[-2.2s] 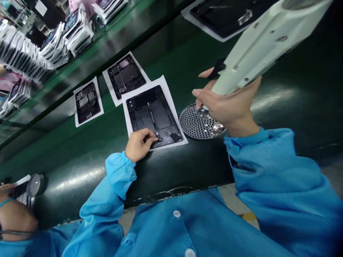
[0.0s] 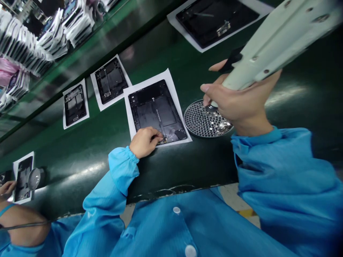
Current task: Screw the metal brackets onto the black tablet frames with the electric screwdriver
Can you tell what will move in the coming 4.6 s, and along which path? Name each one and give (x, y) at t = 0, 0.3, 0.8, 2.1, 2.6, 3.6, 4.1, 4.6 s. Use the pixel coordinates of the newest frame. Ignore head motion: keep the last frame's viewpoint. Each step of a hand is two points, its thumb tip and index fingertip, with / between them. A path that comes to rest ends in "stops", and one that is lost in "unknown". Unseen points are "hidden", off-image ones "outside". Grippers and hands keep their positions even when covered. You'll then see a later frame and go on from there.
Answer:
pale green electric screwdriver: (276, 43) (277, 44) (271, 45) (184, 90) (269, 27) (311, 8) (173, 96) (170, 101)
metal bracket with flex cable: (161, 140) (160, 141) (161, 143) (153, 136) (156, 133) (152, 138) stops
left hand: (159, 138)/(162, 139) (157, 138)/(159, 139) (160, 144)/(162, 141) (155, 139)/(162, 135) (153, 139)/(160, 135) (155, 137)/(156, 129) (158, 138)/(160, 130) (158, 138)/(161, 132)
right hand: (196, 88)/(208, 77) (197, 89)/(208, 76) (198, 89)/(212, 75) (154, 115)/(160, 109) (197, 73)/(209, 64) (191, 77)/(206, 67) (144, 121)/(147, 118) (142, 126)/(147, 122)

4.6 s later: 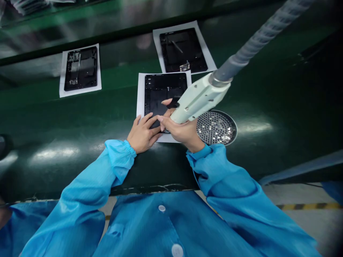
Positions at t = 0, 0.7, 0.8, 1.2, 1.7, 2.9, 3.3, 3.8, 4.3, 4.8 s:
pale green electric screwdriver: (199, 98) (282, 78) (282, 77) (274, 89) (217, 102) (209, 93) (243, 82) (289, 74) (291, 66) (278, 69)
black tablet frame on white sheet: (165, 100) (165, 100) (165, 100) (167, 108) (109, 45) (123, 15) stops
black tablet frame on white sheet: (81, 69) (81, 69) (81, 69) (81, 69) (81, 69) (62, 56) (125, 62) (162, 113) (166, 109) (165, 109)
metal bracket with flex cable: (177, 130) (177, 130) (177, 130) (167, 136) (108, 74) hidden hidden hidden hidden hidden
metal bracket with flex cable: (73, 82) (73, 82) (73, 82) (73, 82) hidden hidden hidden (141, 126) (144, 122) (142, 123)
left hand: (161, 135)/(164, 129) (146, 129)/(145, 125) (137, 119)/(131, 120) (127, 120)/(119, 128) (77, 68)/(73, 64) (58, 81)/(59, 74) (98, 113)/(113, 105) (171, 150)/(170, 142) (163, 139)/(168, 141) (156, 142)/(158, 141)
right hand: (156, 117)/(162, 114) (192, 100)/(206, 94) (195, 99)/(210, 98) (199, 102)/(209, 111) (187, 107)/(196, 111) (191, 99)/(195, 100) (208, 96)/(204, 96) (224, 96)/(236, 95) (225, 81)/(236, 75) (223, 83)/(232, 76)

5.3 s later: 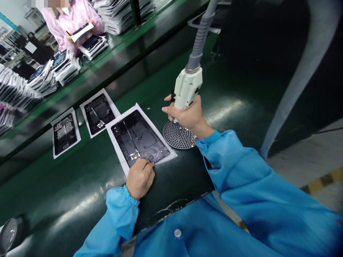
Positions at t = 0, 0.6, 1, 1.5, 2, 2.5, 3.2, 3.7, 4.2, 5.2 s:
pale green electric screwdriver: (187, 89) (199, 84) (203, 85) (199, 92) (199, 94) (160, 116) (156, 133) (185, 94) (200, 80) (170, 106)
black tablet frame on white sheet: (139, 140) (136, 132) stops
metal bracket with flex cable: (135, 155) (137, 154) (145, 155) (152, 162) (152, 162) (150, 152) (149, 151) (148, 151) (149, 155) (148, 152)
left hand: (152, 166)/(156, 165) (136, 158)/(136, 155) (144, 156)/(143, 158) (150, 161)/(148, 161) (152, 166)/(152, 164) (148, 157)/(153, 154) (148, 157)/(154, 155) (148, 157)/(147, 156) (149, 160)/(148, 161) (148, 157)/(146, 150)
right hand: (162, 107)/(166, 103) (165, 108)/(169, 101) (165, 111)/(170, 104) (164, 113)/(171, 106) (164, 114)/(175, 108) (135, 142)/(137, 132) (135, 150)/(134, 140) (149, 122)/(153, 115) (165, 103)/(171, 96) (139, 132)/(144, 121)

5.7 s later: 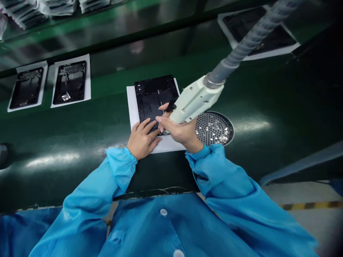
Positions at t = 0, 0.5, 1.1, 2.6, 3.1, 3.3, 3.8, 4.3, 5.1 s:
pale green electric screwdriver: (196, 100) (208, 97) (236, 105) (194, 94) (188, 79) (191, 80) (233, 84) (287, 79) (264, 86)
black tablet frame on white sheet: (157, 104) (157, 104) (158, 119) hidden hidden hidden hidden hidden hidden
black tablet frame on white sheet: (70, 82) (70, 82) (70, 82) hidden hidden hidden (141, 98) (163, 112) (162, 107)
metal bracket with flex cable: (162, 132) (162, 132) (159, 144) hidden hidden hidden hidden hidden hidden
metal bracket with flex cable: (66, 97) (66, 97) (66, 97) hidden hidden hidden hidden (159, 133) (159, 128)
left hand: (161, 139)/(161, 130) (160, 140)/(155, 140) (137, 132)/(129, 141) unknown
right hand: (155, 118)/(160, 109) (164, 115)/(169, 105) (187, 109)/(196, 116) (176, 105)/(185, 106) (173, 100)/(180, 95) (173, 98)/(180, 97) (197, 97)/(199, 90) (224, 93)/(234, 90) (217, 96)/(223, 91)

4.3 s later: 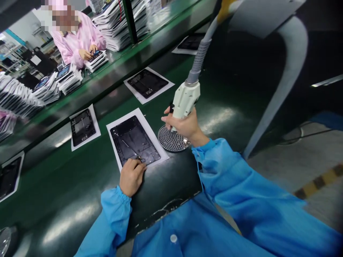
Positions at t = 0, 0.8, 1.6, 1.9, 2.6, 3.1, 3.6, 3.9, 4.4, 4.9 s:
pale green electric screwdriver: (185, 101) (179, 107) (185, 105) (188, 104) (192, 103) (152, 124) (151, 134) (149, 134) (186, 99) (180, 102)
left hand: (146, 167)/(147, 165) (146, 164)/(148, 162) (142, 156)/(140, 157) (141, 158)/(143, 158) (142, 163)/(144, 163) (144, 161)/(149, 158) (145, 162)/(151, 158) (145, 162)/(150, 158) (145, 163)/(148, 160) (145, 164)/(148, 163)
right hand: (162, 118)/(166, 114) (159, 121)/(162, 116) (161, 123)/(162, 116) (161, 124)/(162, 116) (162, 124)/(163, 116) (132, 143)/(136, 138) (132, 152)/(135, 146) (131, 151)/(132, 142) (152, 125)/(160, 119) (153, 124)/(160, 118)

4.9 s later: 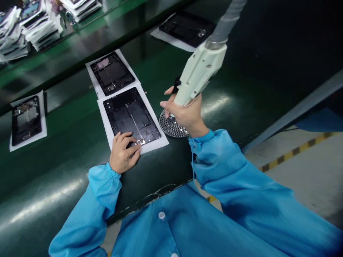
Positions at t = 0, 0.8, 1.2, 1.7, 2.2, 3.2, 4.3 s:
pale green electric screwdriver: (199, 74) (193, 76) (195, 77) (153, 98) (150, 114) (157, 104) (178, 91)
left hand: (139, 149)/(141, 147) (139, 149)/(141, 148) (139, 148)/(141, 147) (143, 147)/(140, 139) (143, 148)/(142, 140) unknown
right hand: (157, 102)/(166, 96) (154, 105)/(162, 98) (155, 105)/(164, 99) (123, 129)/(130, 122) (123, 138)/(128, 133) (128, 132)/(133, 119) (142, 119)/(149, 120)

